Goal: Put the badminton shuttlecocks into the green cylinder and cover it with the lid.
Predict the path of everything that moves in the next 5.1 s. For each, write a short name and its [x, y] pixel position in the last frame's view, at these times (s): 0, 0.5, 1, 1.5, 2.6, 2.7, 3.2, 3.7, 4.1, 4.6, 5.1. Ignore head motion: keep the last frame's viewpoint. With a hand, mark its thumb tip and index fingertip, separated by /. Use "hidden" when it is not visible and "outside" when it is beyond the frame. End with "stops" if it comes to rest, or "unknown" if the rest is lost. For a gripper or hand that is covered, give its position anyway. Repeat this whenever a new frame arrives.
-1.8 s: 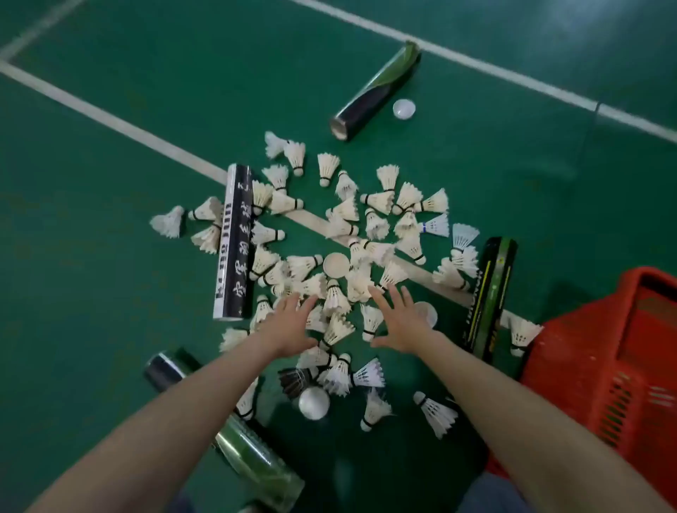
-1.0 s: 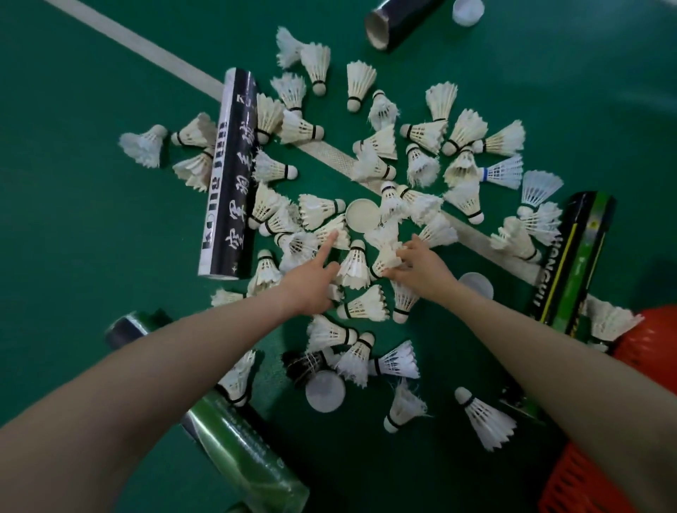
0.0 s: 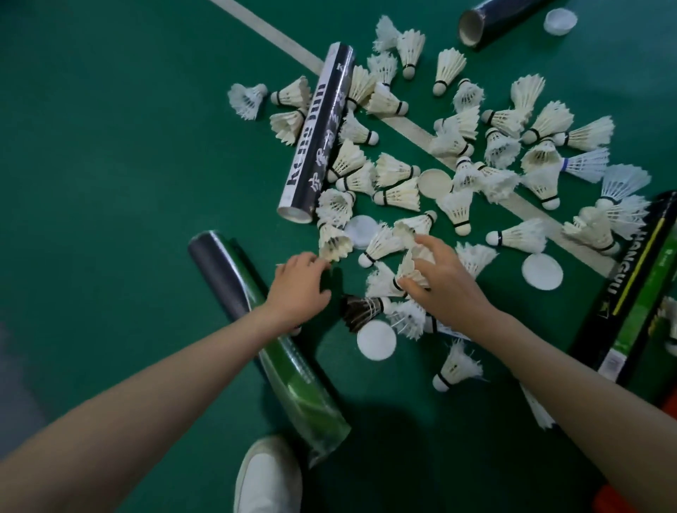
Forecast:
green and black tube: [271, 344] [267, 334] [283, 267] [330, 257] [380, 295] [366, 301] [363, 323] [353, 338] [325, 332] [324, 325] [297, 340]
white shuttlecock: [415, 264] [407, 300] [466, 257] [483, 263] [419, 268] [421, 273] [419, 281] [415, 293] [497, 251] [497, 268] [449, 272]
left hand: [329, 288]/[328, 259] [286, 385]/[332, 362] [342, 285]/[329, 223] [410, 232]/[359, 170] [377, 305]/[360, 236] [406, 349]/[406, 250] [395, 366]/[393, 252] [392, 374]/[389, 266] [381, 355]/[362, 304] [375, 343]/[362, 277] [353, 347]/[346, 283]
right hand: [404, 284]/[416, 279] [410, 324]/[423, 329] [459, 264]/[466, 256] [485, 264]/[479, 274] [412, 340]/[419, 268] [419, 351]/[415, 277] [420, 371]/[400, 285] [419, 303]/[420, 301] [503, 259]/[519, 269] [509, 267]/[507, 277] [459, 272]/[447, 255]

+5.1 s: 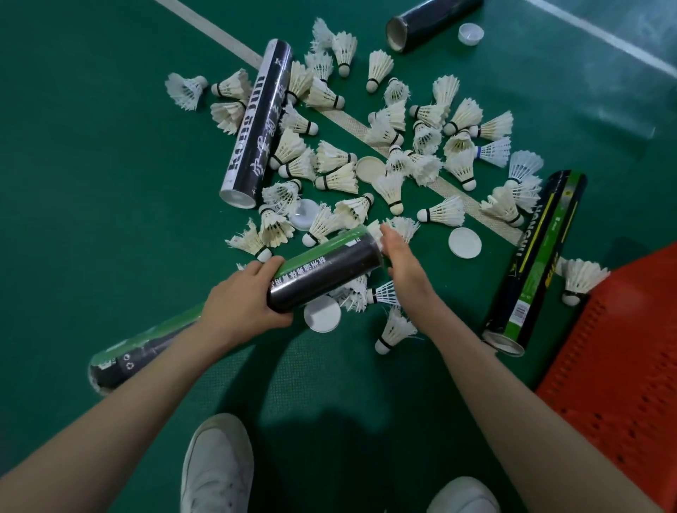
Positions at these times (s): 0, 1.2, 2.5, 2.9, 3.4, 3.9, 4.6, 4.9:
green and black tube: [241, 312] [242, 302] [251, 315] [256, 308] [250, 297] [253, 297] [277, 310] [284, 315]
white shuttlecock: [352, 293] [403, 216] hidden hidden hidden hidden hidden hidden
bright white shuttlecock: [385, 294] [385, 294] [420, 232] [394, 236] hidden hidden hidden hidden
white shuttlecock: [402, 230] [402, 230] hidden hidden hidden [393, 253] [425, 256] hidden
left hand: [295, 312]/[287, 254] [284, 314]/[270, 250] [299, 322]/[286, 261] [304, 319]/[291, 257] [309, 303]/[301, 243] [308, 303]/[296, 253] [324, 322]/[320, 259] [335, 330]/[332, 265]
right hand: [383, 231]/[376, 223] [416, 205]/[410, 207] [422, 230]/[429, 214] [413, 205]/[390, 192] [414, 206]/[392, 204] [398, 238]/[399, 230] [429, 248]/[424, 250] [439, 266]/[427, 240]

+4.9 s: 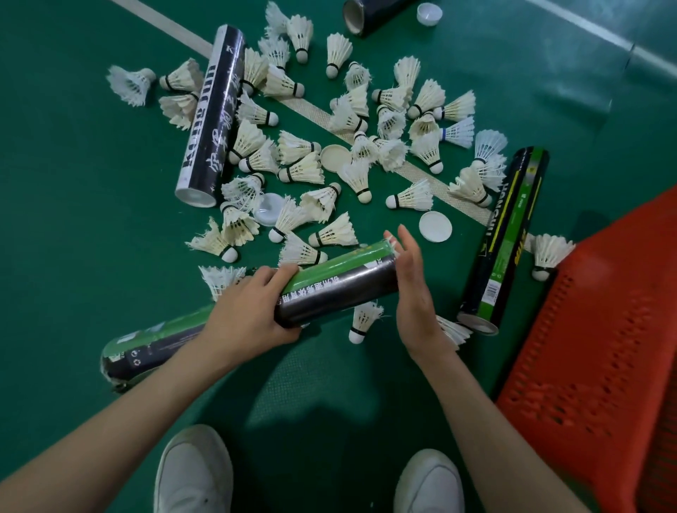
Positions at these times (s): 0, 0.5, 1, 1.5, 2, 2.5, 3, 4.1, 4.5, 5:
green and black tube: [252, 314] [258, 344] [236, 346] [216, 330] [198, 329] [176, 324] [195, 323] [200, 319] [202, 322] [244, 303]
white shuttlecock: [453, 332] [435, 321] [417, 291] [373, 278] hidden hidden hidden hidden hidden hidden
white shuttlecock: [300, 252] [300, 252] [300, 252] [300, 252] [300, 252] [301, 258] [373, 227] hidden hidden hidden
white shuttlecock: [334, 233] [334, 233] [334, 233] [334, 233] [334, 233] [334, 233] [334, 233] [339, 229] [364, 239] [376, 232]
left hand: [308, 325]/[300, 258] [317, 352]/[315, 285] [296, 348]/[287, 281] [268, 343]/[264, 274] [255, 332]/[242, 265] [236, 321]/[210, 266] [254, 322]/[233, 259] [256, 313]/[235, 255] [257, 318]/[238, 260] [288, 321]/[268, 246]
right hand: [406, 250]/[394, 225] [431, 337]/[444, 303] [408, 286]/[429, 272] [370, 249]/[355, 254] [331, 210]/[315, 215] [312, 269]/[307, 252] [375, 211]/[379, 215] [341, 230]/[352, 224] [375, 225]/[377, 226] [379, 220]/[363, 194]

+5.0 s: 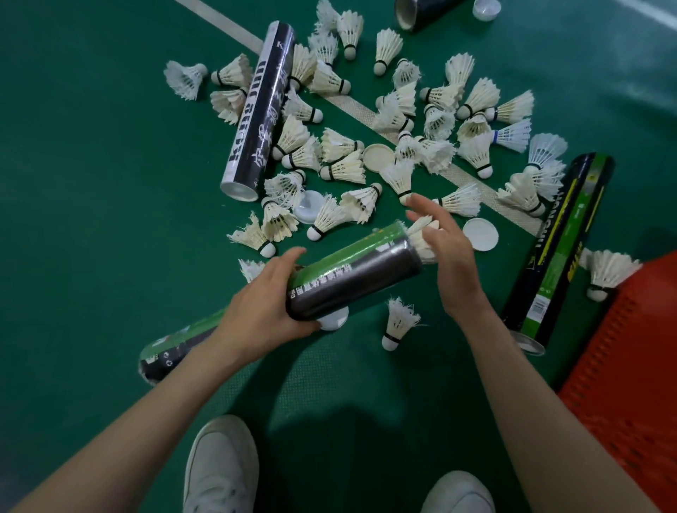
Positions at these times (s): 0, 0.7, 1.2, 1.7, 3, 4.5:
green and black tube: [280, 301] [318, 263] [288, 283] [278, 301] [273, 315] [236, 281]
white shuttlecock: [460, 201] [454, 202] [438, 197] [425, 226] hidden hidden
frayed white shuttlecock: [399, 324] [399, 324] [399, 324] [399, 324] [403, 234] hidden
left hand: [323, 323]/[307, 246] [361, 261]/[339, 217] [350, 282]/[328, 235] [342, 304]/[321, 252] [328, 321]/[307, 268] [295, 268]/[263, 227]
right hand: [427, 226]/[410, 198] [458, 201]/[458, 192] [456, 183]/[466, 166] [449, 195]/[410, 190] [409, 230]/[402, 219] [377, 216]/[344, 178]

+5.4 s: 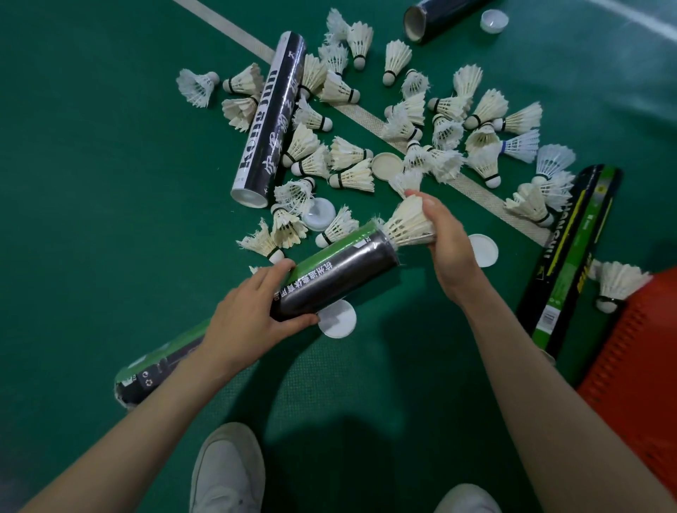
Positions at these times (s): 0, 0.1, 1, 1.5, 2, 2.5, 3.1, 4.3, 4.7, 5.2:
green and black tube: [259, 313] [264, 310] [261, 274] [256, 290] [256, 311] [237, 305] [235, 251] [261, 243] [263, 218] [248, 283]
white shuttlecock: [338, 226] [338, 226] [338, 226] [338, 226] [338, 226] [353, 216] [370, 205] hidden hidden hidden
white shuttlecock: [406, 182] [406, 182] [406, 182] [400, 230] [420, 205] hidden hidden hidden hidden hidden
cream white shuttlecock: [354, 177] [354, 177] [354, 177] [354, 177] [354, 177] [354, 177] [354, 177] [354, 177] [354, 177] [426, 207]
left hand: [319, 315]/[295, 259] [322, 315]/[298, 258] [325, 259]/[296, 214] [324, 276]/[297, 229] [321, 302]/[294, 255] [303, 292]/[277, 242] [295, 231]/[265, 198] [305, 232]/[274, 196] [304, 208]/[270, 175] [316, 273]/[295, 218]
right hand: [422, 201]/[399, 195] [418, 208]/[395, 195] [397, 205]/[401, 175] [407, 241]/[405, 205] [420, 202]/[433, 180] [364, 208]/[347, 197] [365, 201]/[371, 205] [379, 183]/[371, 182] [348, 193]/[354, 184] [444, 197]/[453, 188]

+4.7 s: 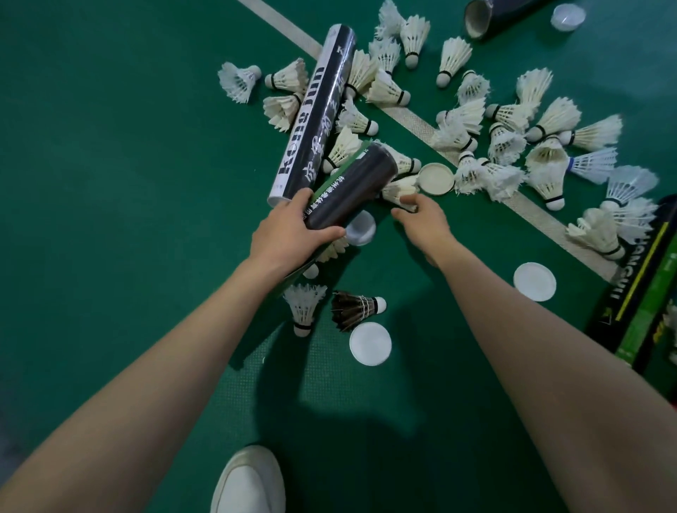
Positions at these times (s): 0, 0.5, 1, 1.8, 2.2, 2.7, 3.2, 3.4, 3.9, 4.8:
green and black tube: [301, 233] [284, 308] [301, 336] [303, 334] [277, 348] [268, 361] [252, 357] [252, 354] [252, 361] [298, 355]
white round lid: [370, 344] [370, 344] [370, 344] [370, 344] [370, 344] [370, 344] [370, 344] [370, 344] [435, 324] [447, 286]
cream white shuttlecock: [401, 193] [495, 244] [515, 284] [481, 277] [449, 289] [443, 299] [434, 283] stops
left hand: [347, 226]/[312, 186] [358, 303]/[338, 239] [369, 348]/[354, 277] [373, 344]/[354, 275] [354, 343]/[334, 278] [345, 356]/[325, 291] [324, 339]/[293, 286] [323, 342]/[291, 287] [329, 350]/[303, 292] [361, 368]/[342, 298]
right hand: [392, 208]/[398, 198] [509, 228]/[521, 219] [515, 256]/[516, 239] [469, 268]/[461, 242] [476, 270]/[470, 272] [457, 268]/[446, 274] [387, 318]/[419, 310] [345, 357]/[382, 321] [421, 336]/[451, 312] [464, 278]/[451, 247]

